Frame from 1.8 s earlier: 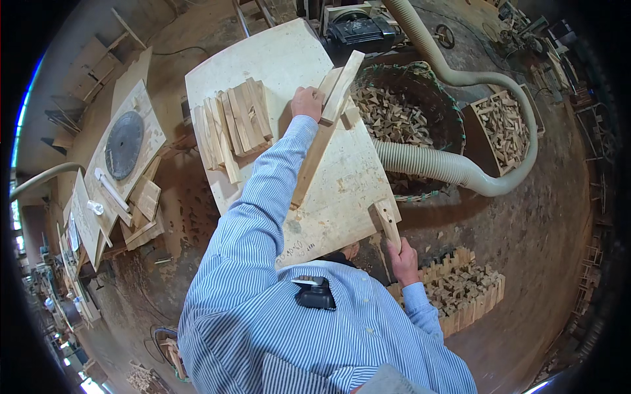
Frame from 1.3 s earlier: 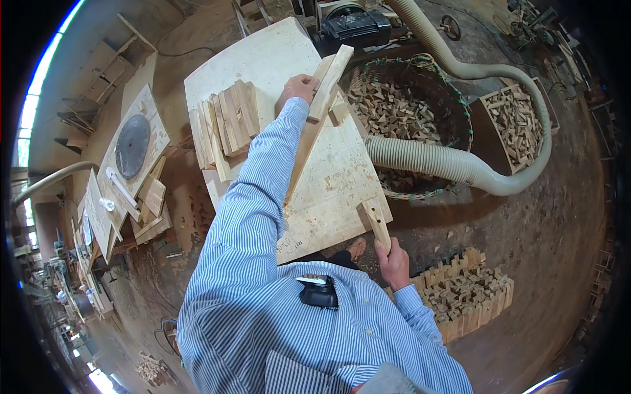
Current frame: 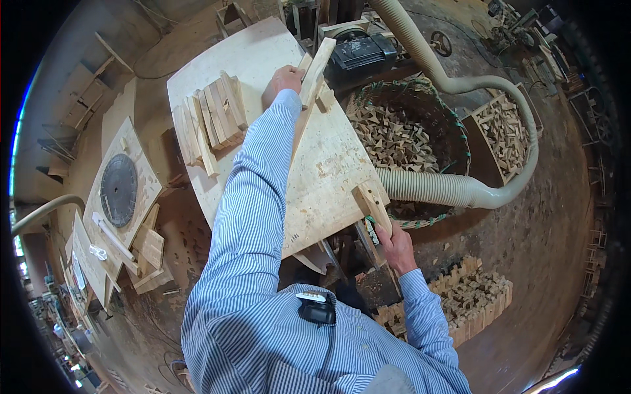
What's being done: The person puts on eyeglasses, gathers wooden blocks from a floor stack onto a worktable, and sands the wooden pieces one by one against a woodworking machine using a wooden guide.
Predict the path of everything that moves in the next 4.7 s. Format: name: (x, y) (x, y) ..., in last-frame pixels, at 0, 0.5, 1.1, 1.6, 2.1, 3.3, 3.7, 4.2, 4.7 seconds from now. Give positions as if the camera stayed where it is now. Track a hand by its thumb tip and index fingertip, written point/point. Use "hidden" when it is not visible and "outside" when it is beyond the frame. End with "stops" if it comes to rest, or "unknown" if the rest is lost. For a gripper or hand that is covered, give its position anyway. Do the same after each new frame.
sliding plywood saw table with handle: (276, 136) (277, 151) (278, 158) (277, 154) (279, 145) (278, 148) (270, 153) stops
short wooden piece: (304, 67) (302, 74) (304, 83) (309, 74) (308, 65) (298, 75) (329, 103) (336, 94) hidden
left hand: (305, 71)/(299, 74) (302, 79)/(297, 77) (301, 90)/(296, 94) (306, 79)/(303, 83) (306, 72)/(303, 75) (301, 72)/(295, 70) (324, 102)/(321, 100) (316, 109)/(307, 104) (330, 127)/(320, 106)
right hand: (380, 227)/(385, 228) (385, 233)/(393, 238) (386, 237)/(394, 238) (385, 236)/(393, 239) (381, 233)/(389, 236) (383, 234)/(391, 236) (366, 156)/(373, 128) (340, 90)/(342, 86) (330, 96)/(332, 98)

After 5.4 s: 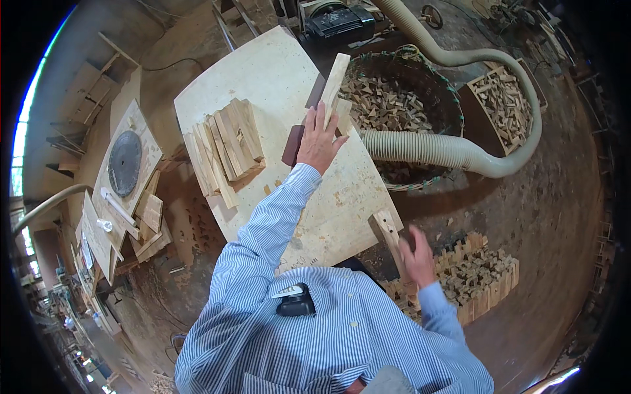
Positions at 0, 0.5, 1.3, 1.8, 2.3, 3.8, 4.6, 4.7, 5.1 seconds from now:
sliding plywood saw table with handle: (283, 152) (287, 154) (287, 138) (286, 137) (284, 149) (284, 162) (289, 158) stops
pale wooden stick: (216, 165) (216, 165) (216, 165) (216, 165) (216, 165) (209, 166) (301, 113) (303, 112) (308, 107)
left hand: (346, 137)/(335, 114) (344, 133)/(333, 110) (344, 125)/(333, 103) (343, 124)/(333, 101) (345, 131)/(335, 108) (229, 200)/(212, 189) (289, 134)/(289, 125) (290, 136)/(291, 127) (298, 135)/(294, 125)
right hand: (401, 240)/(409, 226) (395, 259)/(401, 259) (390, 248)/(395, 248) (392, 247)/(397, 248) (394, 252)/(400, 252) (399, 255)/(403, 256) stops

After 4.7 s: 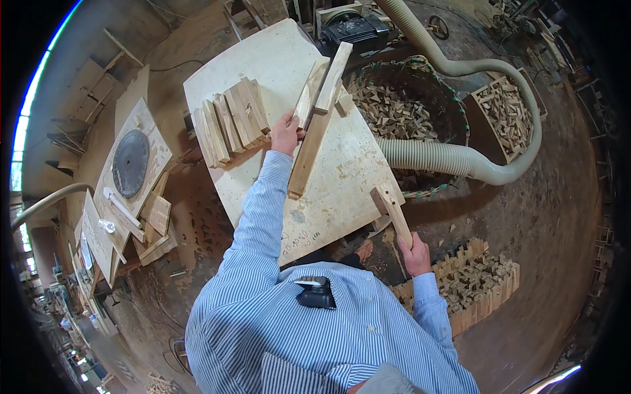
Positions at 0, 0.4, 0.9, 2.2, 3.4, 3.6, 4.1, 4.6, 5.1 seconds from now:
pale wooden stick: (309, 95) (314, 90) (318, 79) (313, 71) (311, 91) (312, 89) (315, 84) (316, 75) (315, 74)
left hand: (296, 116)/(296, 109) (303, 116)/(300, 108) (312, 90)/(304, 84) (312, 79)/(303, 73) (306, 110)/(298, 105) (305, 108)/(299, 102) (308, 105)/(299, 100) (311, 98)/(303, 92) (311, 93)/(303, 86)

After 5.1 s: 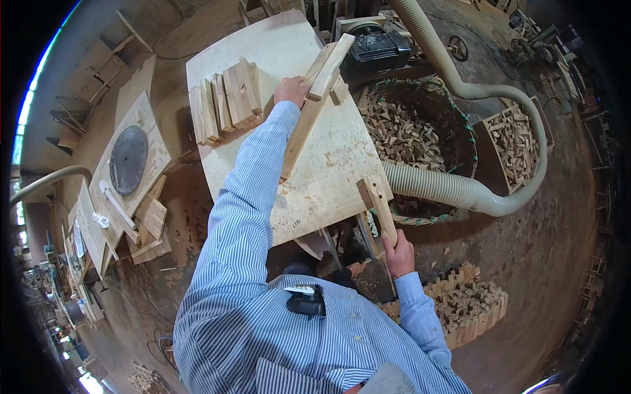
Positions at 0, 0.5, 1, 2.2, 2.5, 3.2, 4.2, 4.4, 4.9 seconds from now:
left hand: (310, 85)/(304, 79) (309, 82)/(302, 76) (309, 87)/(303, 78) (316, 80)/(307, 76) (316, 76)/(309, 72) (317, 71)/(311, 67) (309, 76)/(303, 65) (312, 80)/(306, 75) (317, 76)/(312, 75)

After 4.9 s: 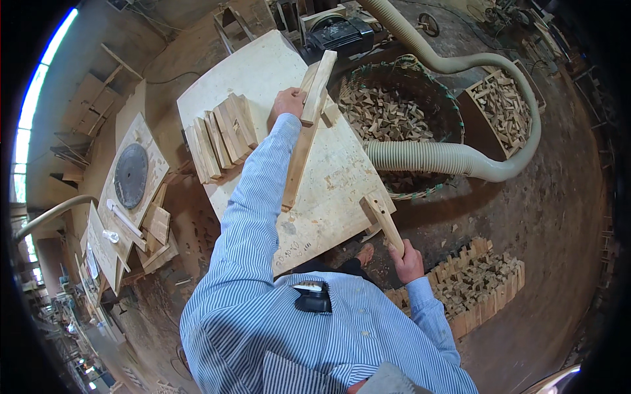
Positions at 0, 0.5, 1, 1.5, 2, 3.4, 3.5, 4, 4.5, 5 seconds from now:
left hand: (305, 93)/(299, 91) (303, 89)/(297, 87) (304, 84)/(298, 82) (305, 84)/(298, 81) (300, 87)/(292, 81) (307, 81)/(299, 79) (306, 79)/(299, 77) (306, 76)/(300, 75) (307, 81)/(301, 77) (303, 90)/(301, 80)

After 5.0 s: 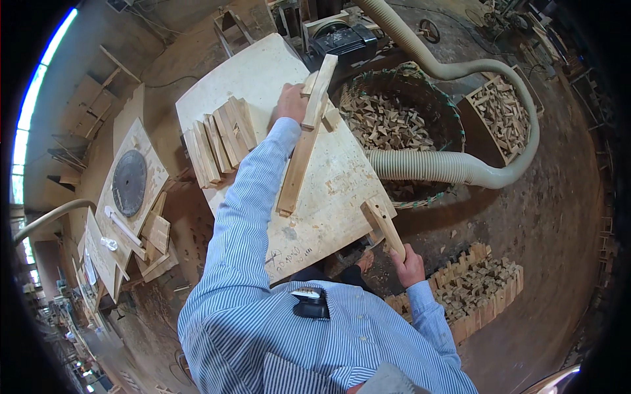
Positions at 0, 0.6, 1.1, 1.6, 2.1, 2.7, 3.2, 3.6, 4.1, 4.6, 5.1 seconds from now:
pale wooden stick: (309, 85) (312, 79) (312, 73) (312, 68) (311, 69) (307, 69) (309, 72) (303, 83) (386, 243) hidden hidden
left hand: (304, 95)/(301, 86) (308, 84)/(306, 85) (308, 80)/(307, 80) (308, 74)/(306, 75) (308, 71)/(306, 73) (306, 71)/(304, 72) (309, 74)/(304, 75) (303, 89)/(295, 84) (374, 244)/(377, 228) (368, 253)/(368, 237) (267, 194)/(256, 186)
right hand: (393, 251)/(400, 251) (392, 252)/(399, 254) (391, 251)/(397, 251) (390, 246)/(395, 246) (389, 246)/(396, 245) (388, 244)/(395, 244) (391, 247)/(397, 248) (393, 249)/(400, 249) (388, 249)/(391, 232) (505, 180)/(507, 172) (397, 250)/(407, 230)

